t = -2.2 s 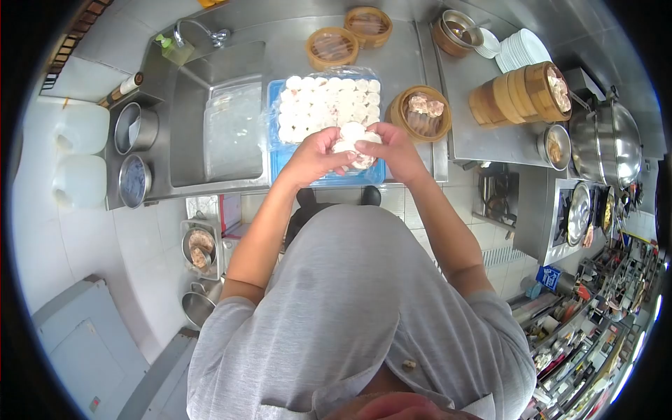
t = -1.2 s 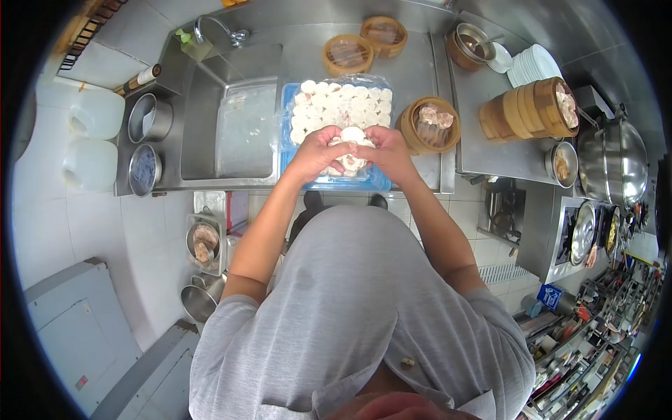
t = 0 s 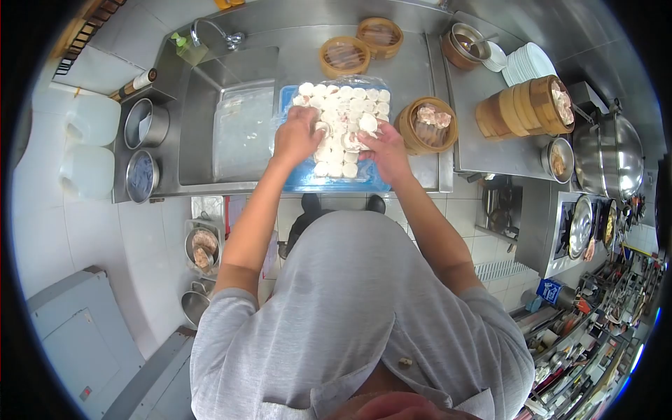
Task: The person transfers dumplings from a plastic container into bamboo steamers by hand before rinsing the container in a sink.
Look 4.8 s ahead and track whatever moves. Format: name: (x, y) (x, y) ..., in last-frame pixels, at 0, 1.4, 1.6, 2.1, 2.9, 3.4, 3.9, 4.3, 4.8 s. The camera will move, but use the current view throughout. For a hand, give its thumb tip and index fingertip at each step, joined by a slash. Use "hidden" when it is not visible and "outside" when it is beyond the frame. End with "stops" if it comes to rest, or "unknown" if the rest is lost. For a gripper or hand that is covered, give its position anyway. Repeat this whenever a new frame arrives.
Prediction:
white dumpling: hidden (440, 144) (445, 134) (429, 128) stops
white dumpling: hidden hidden hidden hidden (408, 165) (411, 169) (410, 158) (430, 165) (454, 143)
white dumpling: (361, 134) (351, 167) (353, 168) (355, 160) (391, 163) (396, 166) (389, 157) (365, 154) (347, 162)
left hand: (322, 131)/(313, 110) (342, 168)/(348, 152) (345, 170)/(349, 154) (350, 162)/(352, 146) (391, 175)/(396, 155) (397, 173)/(404, 160) (391, 166)/(392, 149) (366, 165)/(367, 144) (343, 168)/(352, 152)
right hand: (360, 133)/(365, 124) (431, 150)/(437, 133) (440, 139)/(454, 130) (422, 132)/(441, 125) (412, 172)/(407, 154) (424, 168)/(408, 157) (408, 166)/(413, 146) (436, 169)/(428, 153) (453, 146)/(459, 140)

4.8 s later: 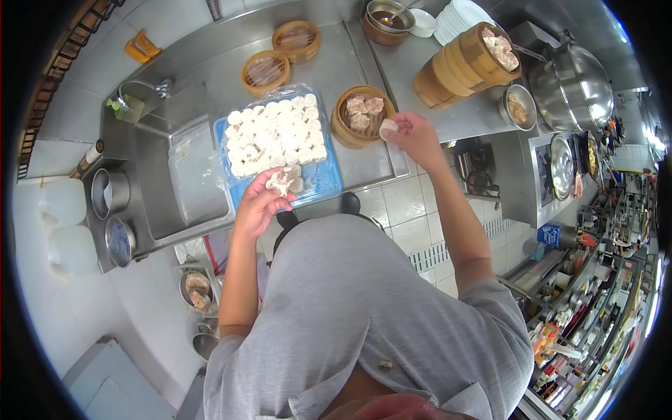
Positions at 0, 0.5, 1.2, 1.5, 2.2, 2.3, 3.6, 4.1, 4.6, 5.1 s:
bamboo steamer basket: (266, 73) (266, 73) (266, 73) (266, 73) (266, 73) (266, 73) (370, 108) stops
white dumpling: (359, 122) (359, 122) (359, 122) (370, 109) (356, 122) (356, 122) hidden hidden hidden hidden
white dumpling: (388, 127) (376, 120) (377, 121) (389, 110) (374, 120) (374, 120) hidden hidden hidden hidden
white dumpling: (280, 182) (273, 185) (276, 178) (278, 180) (269, 178) (260, 180) (335, 98) (380, 93) (369, 97) (369, 97)
left hand: (278, 189)/(285, 170) (266, 185)/(276, 170) (266, 176)/(279, 164) (265, 178)/(278, 165) (256, 173)/(270, 164) (248, 176)/(261, 166) (338, 109)/(341, 92) (370, 101)/(376, 86) (287, 94)/(284, 71) (254, 155)/(251, 141)
right hand: (386, 131)/(392, 123) (372, 128)/(377, 111) (400, 113)/(402, 107) (401, 97)/(405, 103) (387, 102)/(393, 105) (377, 79)/(383, 76) (390, 143)/(391, 126) (403, 154)/(405, 129) (411, 168)/(416, 147) (336, 179)/(334, 155)

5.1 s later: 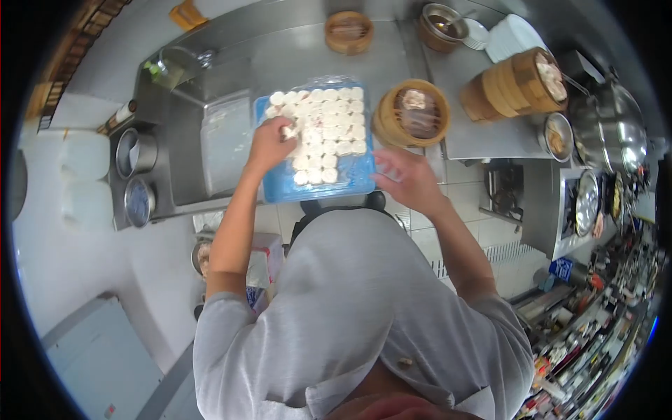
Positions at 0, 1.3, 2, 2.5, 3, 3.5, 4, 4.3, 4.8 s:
white dumpling: (288, 132) (411, 100) stops
clump of white dumplings: (316, 170) (316, 170) (314, 171) (312, 172) (313, 168) (310, 177) (311, 148) (314, 135) (316, 113)
left hand: (294, 139)/(292, 125) (380, 103)/(376, 86) (299, 170)/(300, 167) (302, 167)/(305, 157) (302, 173)/(306, 155) (298, 189)/(303, 172) (295, 153)/(299, 142) (305, 132)/(306, 115) (304, 123)/(303, 112)
right hand: (375, 179)/(377, 155) (437, 110)/(440, 95) (326, 168)/(333, 166) (319, 164)/(328, 169) (320, 177)/(322, 163) (320, 189)/(323, 168) (318, 150)/(319, 134) (320, 142)/(323, 118) (319, 117)/(319, 110)

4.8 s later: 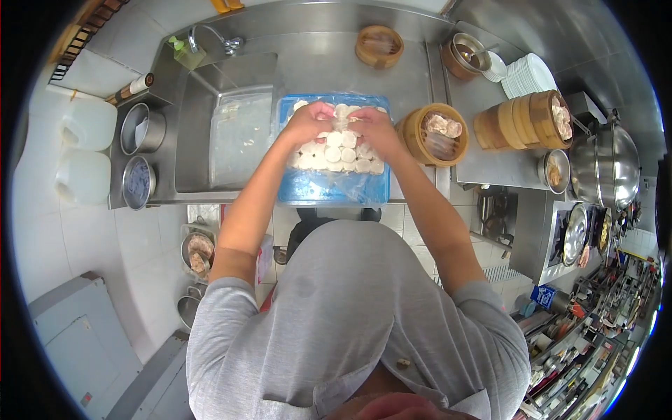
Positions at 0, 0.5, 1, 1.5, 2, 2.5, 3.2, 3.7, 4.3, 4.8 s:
bamboo steamer basket: (424, 136) (424, 136) (424, 136) (424, 136) (424, 136) (424, 136) (424, 136) (424, 136) (425, 146) (432, 149)
white dumpling: hidden hidden (378, 145) (407, 198) (463, 155) (457, 152) (459, 149) (459, 149) (453, 144) (459, 151)
white dumpling: hidden hidden hidden (324, 140) (442, 142) (443, 143) (442, 141) (442, 141) (434, 137) (442, 143)
left hand: (332, 128)/(332, 117) (343, 147)/(345, 114) (340, 140)/(333, 110) (323, 147)/(322, 132) (437, 148)/(439, 132) (438, 151)/(434, 139) (412, 123)/(407, 113) (415, 117)/(407, 117) (414, 94)/(415, 114) (431, 102)/(426, 121)
right hand: (349, 125)/(349, 118) (367, 128)/(366, 118) (385, 143)/(378, 138) (409, 204)/(409, 194) (453, 159)/(472, 159) (450, 157)/(461, 157) (460, 172)/(470, 154) (454, 168)/(465, 146) (423, 166)/(461, 143) (426, 171)/(462, 148)

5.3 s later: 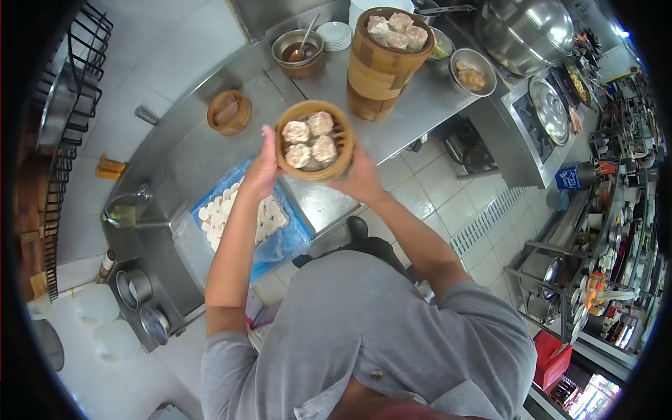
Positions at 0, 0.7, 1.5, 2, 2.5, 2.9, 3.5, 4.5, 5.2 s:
bamboo steamer basket: (315, 157) (368, 114) stops
bamboo steamer basket: (313, 140) (371, 96) stops
bamboo steamer basket: (229, 111) (229, 111) (282, 150) (288, 149) stops
bamboo steamer basket: (316, 172) (364, 131) (360, 124) stops
white dumpling: (296, 131) (359, 84) stops
white dumpling: (320, 123) (379, 80) stops
white dumpling: (324, 149) (383, 100) stops
white dumpling: (298, 155) (362, 101) stops
clump of white dumplings: (237, 203) (237, 203) (237, 203) (236, 205) (240, 224) (240, 224) (246, 218) hidden hidden
white dumpling: hidden hidden hidden hidden hidden hidden hidden (267, 161) (279, 140)
white dumpling: hidden hidden hidden hidden hidden hidden hidden (225, 224) (240, 174)
left hand: (265, 125)/(294, 131) (312, 90)/(297, 93) (292, 184)/(285, 166) (239, 226)/(222, 204) (240, 236)/(232, 217) (229, 248)/(230, 221) (245, 231)/(235, 215) (226, 235)/(218, 216) (242, 179)/(235, 165)
right hand: (329, 181)/(352, 131) (372, 140)/(391, 102) (321, 203)/(322, 185) (245, 217)/(227, 195) (241, 242)/(228, 220) (251, 237)/(228, 221) (250, 230)/(235, 208) (262, 172)/(261, 162) (281, 142)/(277, 132)

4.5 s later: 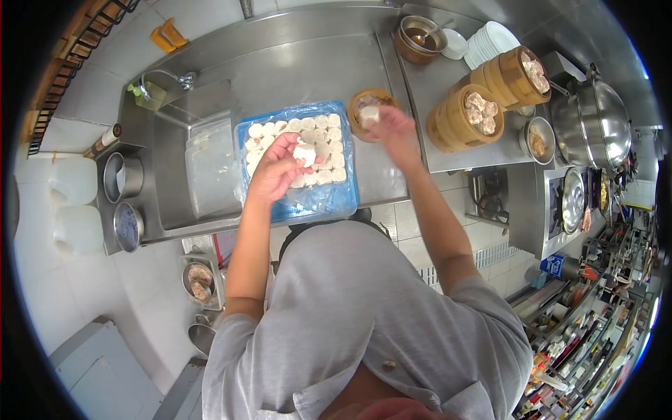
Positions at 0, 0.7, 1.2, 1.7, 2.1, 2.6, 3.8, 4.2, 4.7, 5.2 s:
bamboo steamer basket: (372, 113) (372, 113) (372, 113) (372, 113) (372, 113) (372, 113) (372, 113) (380, 104) (495, 103) (497, 110)
white dumpling: (369, 115) (371, 102) (375, 101) (375, 101) (375, 101) (375, 101) (375, 101) (381, 89) (497, 85) (501, 93)
white dumpling: (304, 153) (338, 112) (351, 111) (361, 110) (361, 110) (361, 110) (361, 110) (366, 98) (484, 91) (491, 99)
pair of white dumplings: hidden hidden hidden (290, 154) (302, 157) (344, 171) (380, 121) (388, 110) (503, 114) (507, 120)
left hand: (301, 164)/(301, 141) (337, 118)/(338, 101) (363, 110)/(362, 104) (276, 148)/(292, 137) (294, 159)/(285, 166) (331, 176)/(339, 161) (352, 97)/(348, 87) (367, 91)/(360, 90) (480, 74)/(467, 72) (486, 87)/(478, 83)
right hand: (367, 124)/(366, 113) (377, 105)/(377, 95) (394, 132)/(400, 117) (306, 176)/(312, 152) (302, 172)/(304, 149) (363, 171)/(350, 163) (390, 144)/(409, 118) (391, 135)/(418, 105) (496, 145)/(526, 119) (499, 147)/(522, 123)

